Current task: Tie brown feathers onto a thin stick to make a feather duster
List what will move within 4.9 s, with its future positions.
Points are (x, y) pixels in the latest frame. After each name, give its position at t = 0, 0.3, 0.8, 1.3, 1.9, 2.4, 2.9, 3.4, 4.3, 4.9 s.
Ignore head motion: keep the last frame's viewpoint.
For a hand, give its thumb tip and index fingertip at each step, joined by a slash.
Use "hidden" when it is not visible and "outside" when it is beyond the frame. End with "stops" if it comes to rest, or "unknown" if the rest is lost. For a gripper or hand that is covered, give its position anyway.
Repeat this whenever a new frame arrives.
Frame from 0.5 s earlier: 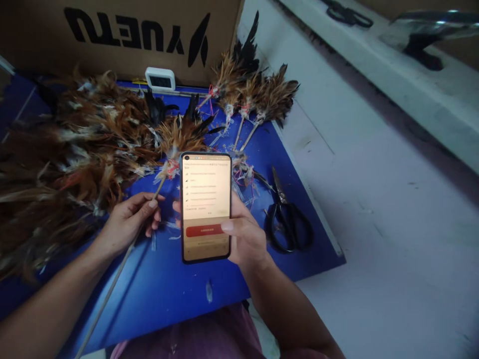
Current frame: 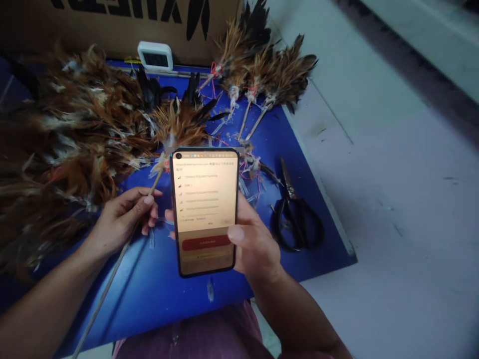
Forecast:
right hand: (228, 228)/(206, 183) (227, 229)/(207, 188) (229, 227)/(205, 183) (228, 220)/(206, 182) (228, 209)/(210, 186) (214, 214)/(206, 188) (216, 213)/(210, 189) (225, 202)/(210, 188) (220, 203)/(208, 187) (228, 200)/(207, 186)

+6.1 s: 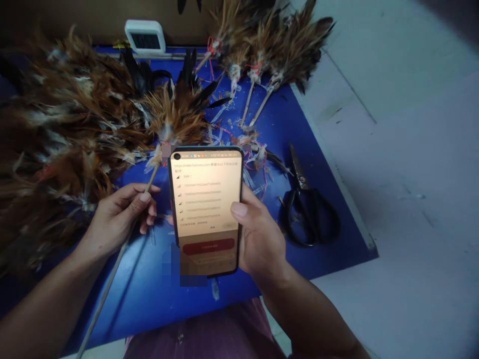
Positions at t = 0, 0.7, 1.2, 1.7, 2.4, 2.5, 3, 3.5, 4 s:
right hand: (230, 201)/(207, 179) (227, 208)/(207, 177) (222, 212)/(210, 181) (230, 195)/(210, 177) (231, 202)/(208, 178) (228, 205)/(208, 180) (228, 196)/(207, 180) (233, 196)/(206, 179) (225, 196)/(207, 180)

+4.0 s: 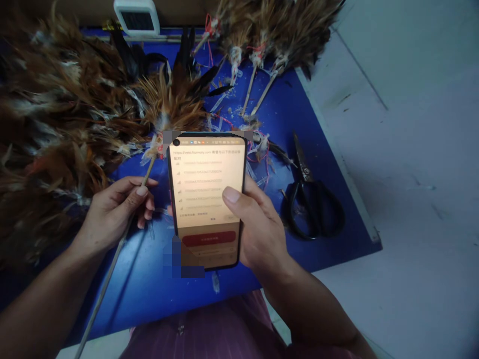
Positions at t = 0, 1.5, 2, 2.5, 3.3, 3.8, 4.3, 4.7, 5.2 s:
smartphone: (208, 202) (206, 203) (205, 205) (195, 215) (196, 215) stops
right hand: (224, 188)/(205, 172) (231, 185)/(204, 167) (237, 183)/(203, 170) (214, 196)/(195, 184) (207, 205)/(195, 183) (205, 215)/(197, 186) (209, 217)/(197, 182) (214, 212)/(199, 183) (210, 206)/(197, 185)

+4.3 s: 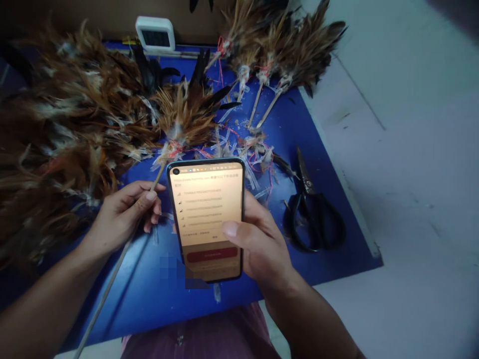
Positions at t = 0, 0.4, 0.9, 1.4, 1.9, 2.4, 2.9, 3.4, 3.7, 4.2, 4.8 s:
right hand: (220, 224)/(208, 190) (225, 220)/(210, 191) (222, 214)/(208, 193) (222, 225)/(209, 192) (226, 220)/(213, 191) (222, 220)/(213, 191) (225, 220)/(211, 193) (227, 223)/(212, 193) (229, 225)/(211, 191) (240, 214)/(213, 188) (236, 220)/(211, 188)

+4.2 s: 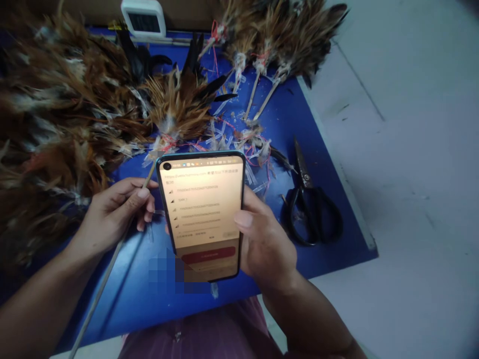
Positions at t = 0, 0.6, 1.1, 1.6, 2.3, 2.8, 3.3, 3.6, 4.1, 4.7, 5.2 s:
smartphone: (204, 218) (203, 217) (201, 216) (201, 210) (204, 204) (203, 203) (201, 203) (197, 201) stops
thin stick with brown feathers tied on: (152, 170) (152, 170) (151, 171) (153, 174) (140, 189) stops
left hand: (150, 197)/(158, 191) (151, 197)/(158, 192) (151, 193)/(155, 187) (150, 197)/(149, 179) (186, 272)/(192, 237) (189, 276)/(186, 246) (187, 282)/(185, 246) (185, 281)/(184, 245) (185, 276)/(184, 242) stops
right hand: (235, 210)/(206, 183) (231, 217)/(204, 183) (228, 218)/(203, 179) (225, 218)/(201, 163) (227, 212)/(206, 165) (225, 209)/(204, 170) (224, 218)/(200, 170) (226, 223)/(196, 177) (226, 224)/(195, 184) (222, 231)/(195, 181) (216, 231)/(200, 179)

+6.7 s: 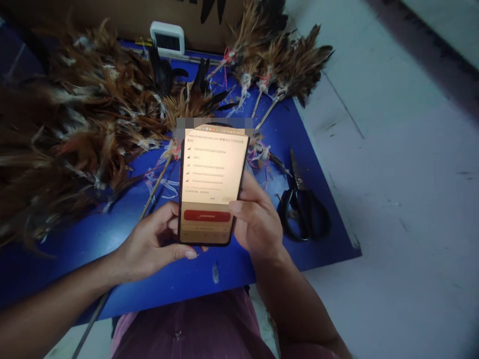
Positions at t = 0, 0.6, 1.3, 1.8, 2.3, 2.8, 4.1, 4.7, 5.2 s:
smartphone: (213, 185) (213, 186) (213, 187) (213, 188) (212, 186) (210, 188) (189, 173) (192, 176) (199, 180)
left hand: (196, 252)/(198, 222) (196, 257)/(197, 224) (196, 256)/(197, 225) (194, 257)/(196, 224) (196, 254)/(197, 224) (196, 252)/(195, 226) (190, 238)/(184, 207) (191, 241)/(187, 210) (195, 242)/(191, 212)
right hand: (229, 199)/(215, 161) (234, 197)/(215, 160) (227, 204)/(216, 164) (229, 204)/(216, 160) (229, 200)/(214, 166) (229, 203)/(210, 165) (201, 232)/(200, 168) (211, 202)/(203, 176) (217, 185)/(213, 193)

